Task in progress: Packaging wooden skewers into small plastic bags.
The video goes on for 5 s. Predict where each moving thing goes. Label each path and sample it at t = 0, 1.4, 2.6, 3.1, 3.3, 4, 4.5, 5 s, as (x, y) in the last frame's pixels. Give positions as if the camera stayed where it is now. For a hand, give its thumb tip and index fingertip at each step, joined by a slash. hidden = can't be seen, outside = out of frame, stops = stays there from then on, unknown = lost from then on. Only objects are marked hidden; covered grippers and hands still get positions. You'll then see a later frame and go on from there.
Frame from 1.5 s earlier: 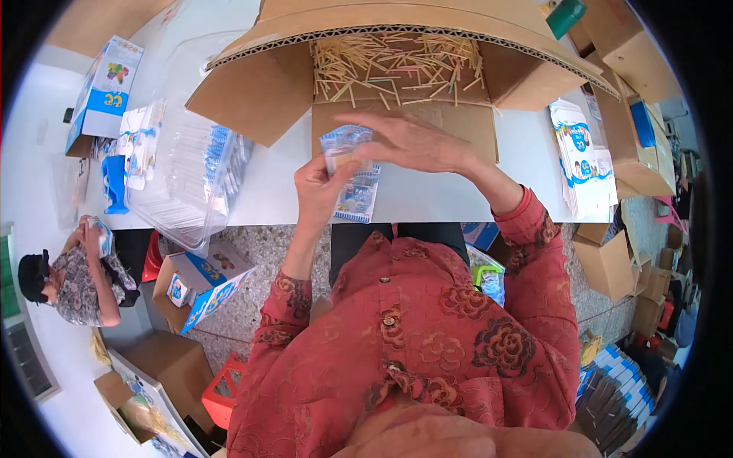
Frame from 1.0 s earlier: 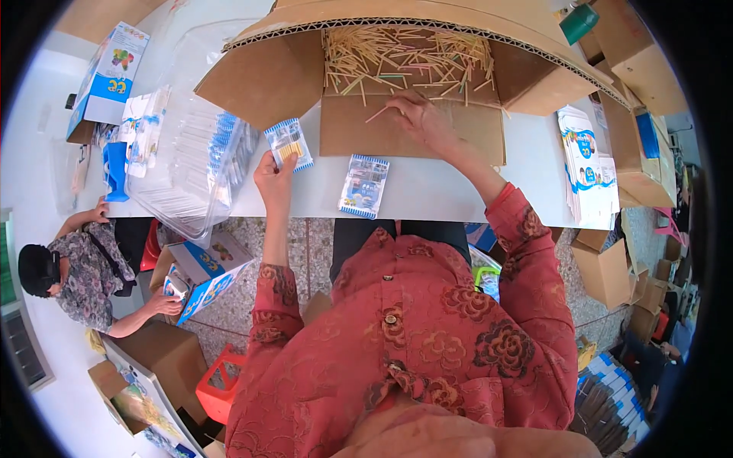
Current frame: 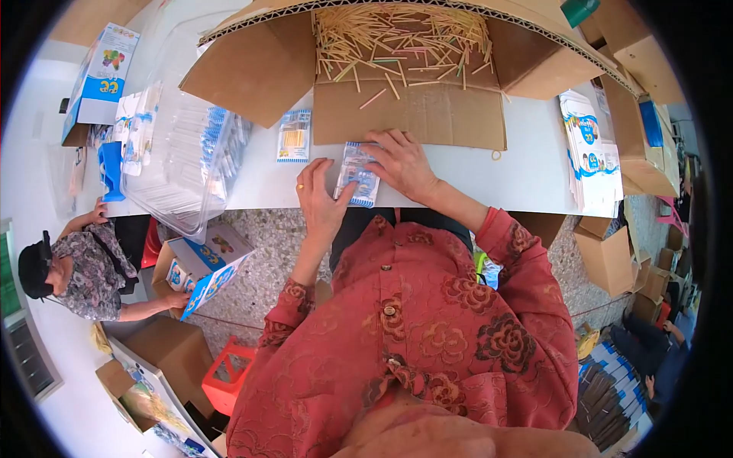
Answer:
small blue-and-clear plastic bag: (359, 174) (370, 170) (374, 170) (373, 170) (371, 175) (376, 170) (374, 166) (369, 146)
left hand: (352, 186)/(329, 162) (366, 181)/(358, 176) (373, 179)/(366, 175) (371, 185)/(369, 183) (370, 186)/(367, 186) (374, 188)/(369, 186) (381, 170)/(379, 165) (370, 159)/(366, 157)
right hand: (369, 169)/(367, 149) (374, 164)/(374, 153) (387, 164)/(383, 153) (390, 167)/(385, 147) (388, 176)/(380, 160) (394, 182)/(388, 169) (399, 163)/(398, 154) (380, 125)/(376, 119)

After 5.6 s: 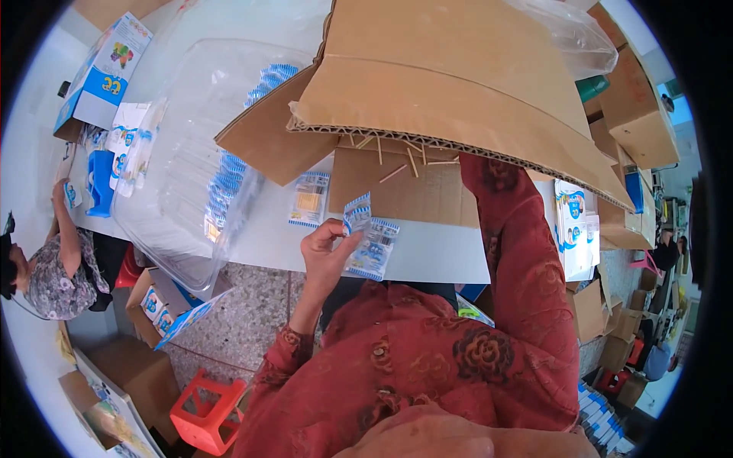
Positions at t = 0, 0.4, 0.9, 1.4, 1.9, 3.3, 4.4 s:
small blue-and-clear plastic bag: (356, 216) (358, 216) (364, 222) (384, 225) (409, 224) (430, 221) (412, 202)
bunch of wooden skewers: hidden hidden hidden hidden (478, 177) (455, 214) (414, 213)
left hand: (356, 236)/(352, 233) (358, 237)/(354, 233) (361, 242)/(358, 239) (375, 242)/(370, 238) (393, 234)/(388, 230) (412, 218)/(414, 197) (402, 207)/(401, 195)
right hand: (447, 128)/(444, 107) (447, 132)/(444, 114) (440, 122)/(438, 107) (427, 127)/(428, 113) (448, 180)/(442, 171) (434, 211)/(430, 197) (415, 195)/(414, 185)

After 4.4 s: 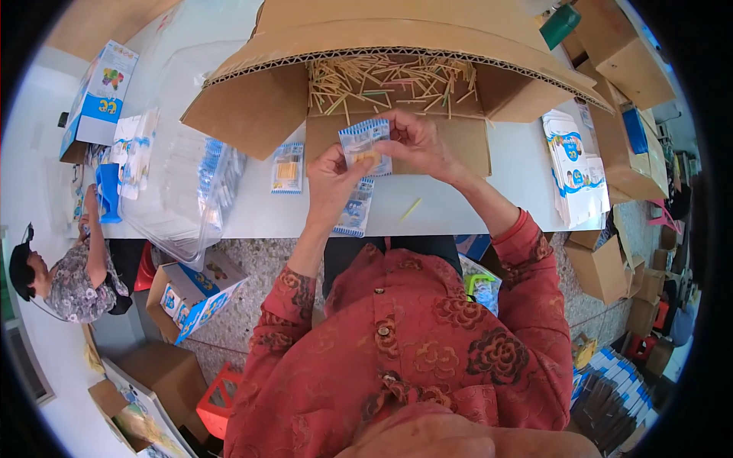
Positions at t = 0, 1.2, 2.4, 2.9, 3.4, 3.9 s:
small blue-and-clear plastic bag: (365, 148) (288, 183) stops
bunch of wooden skewers: (368, 158) (287, 185) stops
left hand: (368, 160)/(365, 149) (292, 192)/(272, 175) (346, 210)/(338, 205) (351, 212)/(345, 216) (354, 212)/(347, 217) (348, 211)/(341, 216)
right hand: (375, 145)/(375, 137) (407, 204)/(397, 186) (361, 196)/(364, 188) (369, 196)/(365, 172) (370, 194)/(362, 177) (372, 204)/(370, 197)

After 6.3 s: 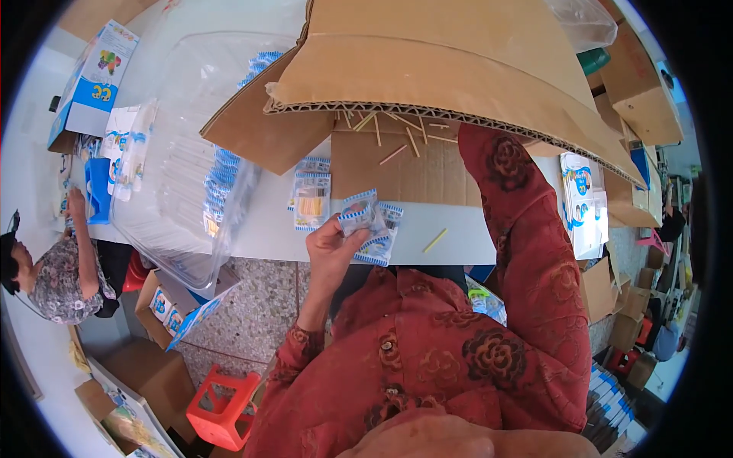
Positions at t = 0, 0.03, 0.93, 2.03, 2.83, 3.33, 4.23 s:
small blue-and-clear plastic bag: (357, 213) (358, 214) (382, 216) (422, 178) (426, 168) (423, 170) (406, 157)
bunch of wooden skewers: hidden hidden hidden (464, 142) (446, 144) (444, 148) (404, 165)
left hand: (362, 233)/(360, 218) (364, 233)/(362, 219) (380, 231)/(379, 214) (417, 187)/(413, 183) (413, 175)/(411, 172) (412, 178)/(415, 166) (386, 160)/(397, 155)
right hand: (422, 104)/(425, 84) (422, 103)/(425, 83) (431, 96)/(430, 86) (443, 167)/(441, 164) (447, 118)/(418, 131) (435, 139)/(408, 145) (451, 124)/(427, 108)

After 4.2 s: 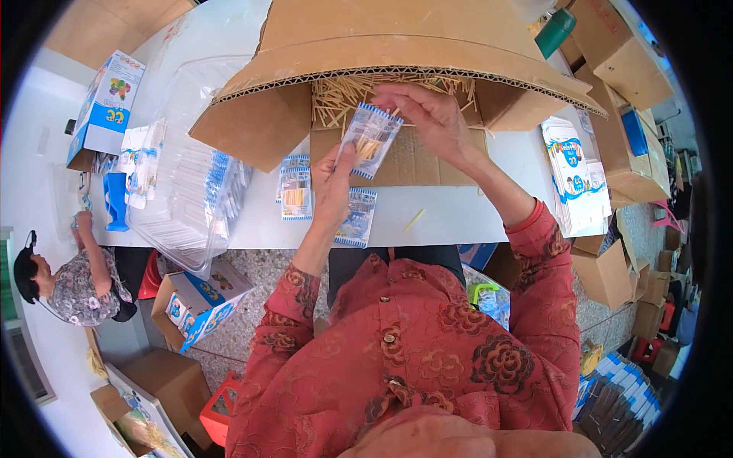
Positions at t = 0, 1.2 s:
small blue-and-clear plastic bag: (369, 141) (349, 159)
bunch of wooden skewers: (368, 149) (350, 167)
left hand: (349, 145)/(362, 141) (359, 173)/(357, 160)
right hand: (396, 102)/(376, 93) (394, 181)/(386, 161)

